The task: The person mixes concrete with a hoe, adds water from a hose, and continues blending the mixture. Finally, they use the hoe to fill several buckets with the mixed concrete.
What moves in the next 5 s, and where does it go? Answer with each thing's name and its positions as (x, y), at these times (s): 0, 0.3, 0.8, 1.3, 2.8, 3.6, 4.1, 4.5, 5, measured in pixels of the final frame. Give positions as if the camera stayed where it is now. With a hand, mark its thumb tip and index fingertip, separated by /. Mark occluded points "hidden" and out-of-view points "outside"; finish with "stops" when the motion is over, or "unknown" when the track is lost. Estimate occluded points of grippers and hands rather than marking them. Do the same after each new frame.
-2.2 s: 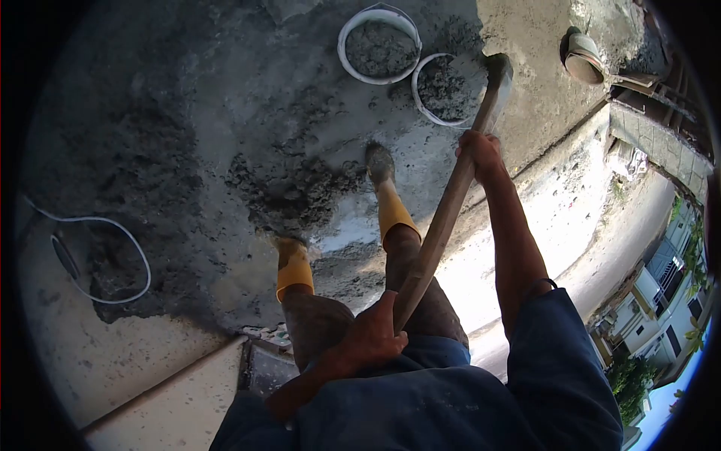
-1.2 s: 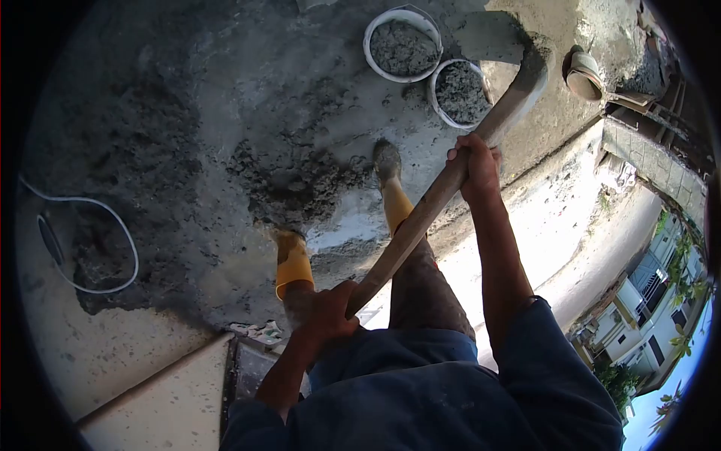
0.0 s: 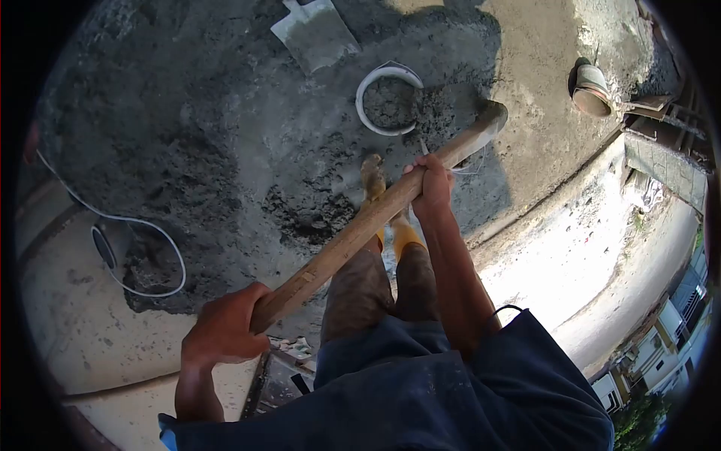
wooden-handled hoe: (397, 197) (364, 174) (380, 151) (359, 148) (380, 96) (355, 120) (371, 108) (451, 80) (490, 113)
empty reddish-brown bucket: (591, 98) (591, 98) (591, 98) (591, 98) (591, 98) (591, 98) (602, 101) (603, 144) hidden
left hand: (269, 337)/(273, 298) (254, 309)/(254, 292) (261, 298)/(263, 283) (251, 304)/(253, 288) (435, 236)/(422, 213) (385, 308)/(379, 292) (358, 278)/(343, 257) (403, 198)/(392, 171) (427, 164)/(400, 128)
right hand: (426, 156)/(427, 159) (374, 146)/(379, 149) (371, 136)/(377, 140) (359, 134)/(363, 143) (574, 86)/(571, 89) (580, 88)/(576, 91) (625, 112)/(623, 112) (632, 154)/(627, 151) (647, 212)/(643, 206)

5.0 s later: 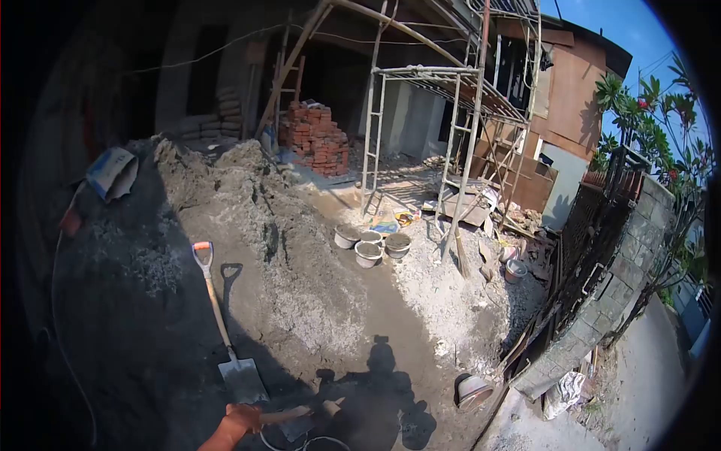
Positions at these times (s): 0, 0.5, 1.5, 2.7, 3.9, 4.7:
wooden-handled hoe: (287, 415) (278, 450) outside outside outside outside
left hand: (259, 427)/(254, 418) outside outside outside outside outside
right hand: (491, 424)/(484, 425) (482, 439)/(476, 441) outside outside outside outside

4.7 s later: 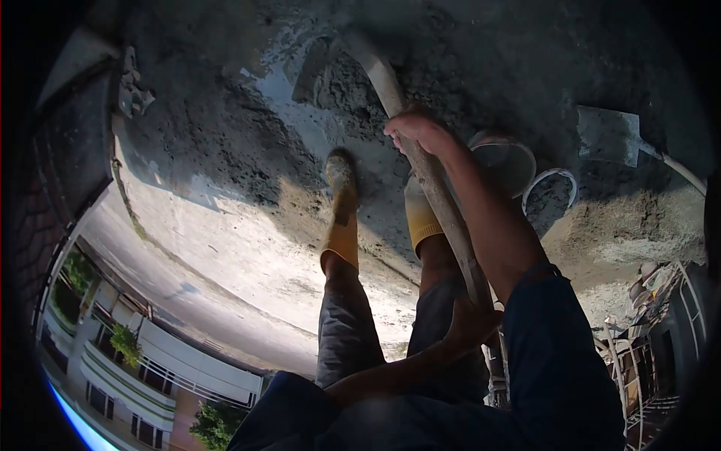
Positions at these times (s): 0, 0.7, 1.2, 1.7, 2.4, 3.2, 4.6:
wooden-handled hoe: (415, 152) (447, 141) (435, 187) (425, 162) (413, 156) (384, 146) (412, 202)
left hand: (491, 308)/(483, 290) (429, 286)/(416, 268) (393, 362)/(387, 341) (397, 332)/(388, 316) (403, 333)/(393, 317) (452, 313)/(442, 292) (522, 347)/(519, 329)
right hand: (384, 127)/(393, 131) (437, 94)/(442, 96) (420, 189)/(424, 190) (412, 160)/(417, 163) (389, 169)/(394, 170) (371, 144)/(381, 134) (408, 221)/(411, 190)

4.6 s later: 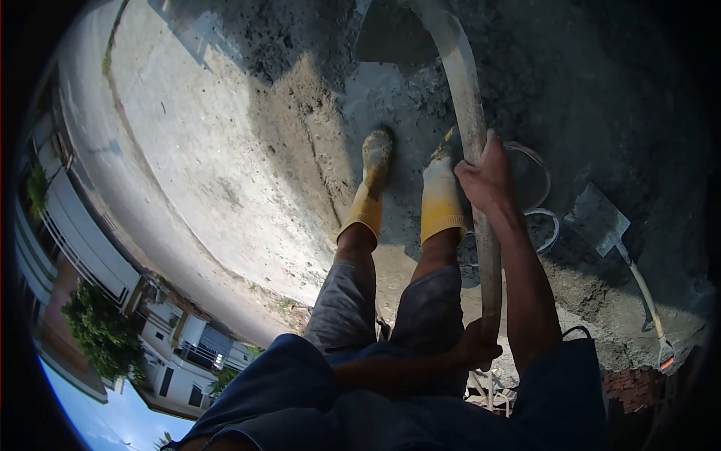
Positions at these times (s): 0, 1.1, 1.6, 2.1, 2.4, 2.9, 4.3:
wooden-handled hoe: (474, 147) (343, 204) (289, 251) (338, 252) (300, 254) (329, 245) (325, 430)
left hand: (497, 348)/(495, 330) (390, 328)/(388, 307) (348, 308)/(348, 295) (385, 347)/(384, 329) (366, 316)/(362, 301) (384, 347)/(386, 329) outside
right hand: (466, 160)/(484, 136) (381, 174)/(394, 168) (346, 193)/(354, 190) (355, 243)/(365, 231) (343, 209)/(353, 199) (350, 235)/(361, 221) (439, 314)/(442, 313)

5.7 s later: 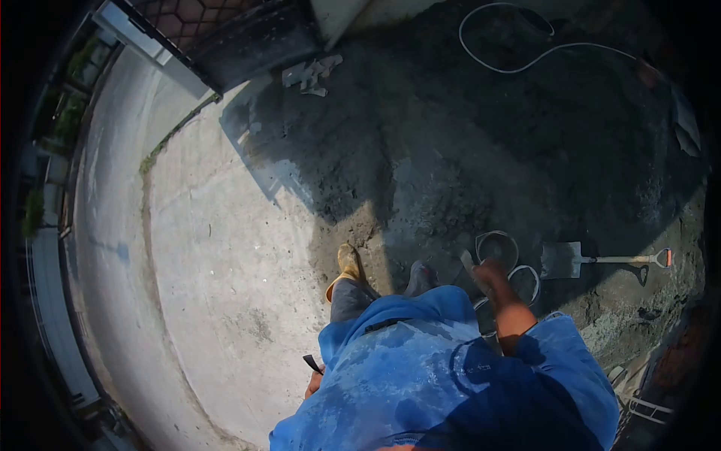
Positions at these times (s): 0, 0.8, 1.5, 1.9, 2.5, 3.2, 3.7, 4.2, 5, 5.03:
wooden-handled hoe: (475, 271) (452, 269) (464, 273) (471, 275) stops
translucent white hose: (543, 54) (543, 54) (543, 54) (543, 54) (530, 67) (519, 80) (494, 45) (471, 43) (474, 48) (474, 49)
left hand: (328, 356)/(330, 354) (281, 226)/(282, 228) unknown
right hand: (476, 272)/(483, 267) (441, 245)/(440, 247) (478, 100)/(478, 102) (467, 188)/(465, 191) (519, 76)/(519, 79) (492, 93)/(489, 98) (488, 20)/(485, 23) (388, 102)/(389, 97) (343, 149)/(342, 148) (342, 151)/(342, 151)

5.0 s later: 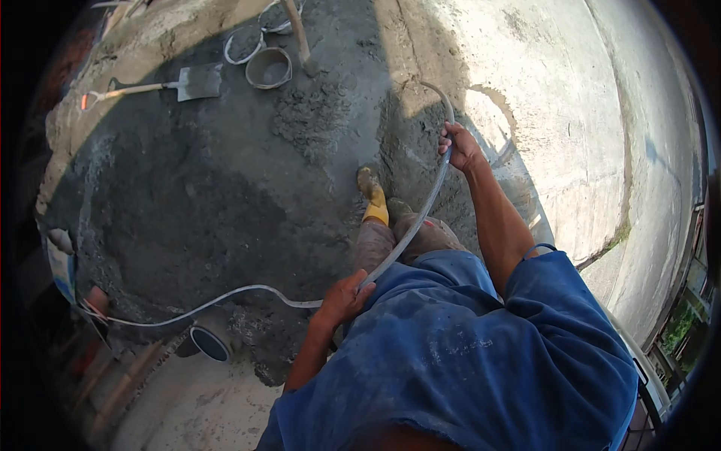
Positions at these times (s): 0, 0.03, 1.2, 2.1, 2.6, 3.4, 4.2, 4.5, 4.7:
translucent white hose: (274, 291) (274, 289) (348, 162) (352, 177) (350, 180) (353, 173) (354, 165) stops
left hand: (373, 285)/(363, 282) (372, 281)/(362, 279) (428, 146)/(419, 152) (436, 181)/(425, 185) (434, 181)/(423, 187) (435, 181)/(425, 186) (434, 178)/(423, 184) stops
right hand: (446, 122)/(447, 123) (446, 120)/(447, 121) (436, 96)/(437, 96) (436, 87)/(433, 87) (433, 88)/(431, 86) (436, 83)/(433, 83) (430, 87)/(436, 95) (433, 93)/(438, 100) (433, 94)/(439, 103)

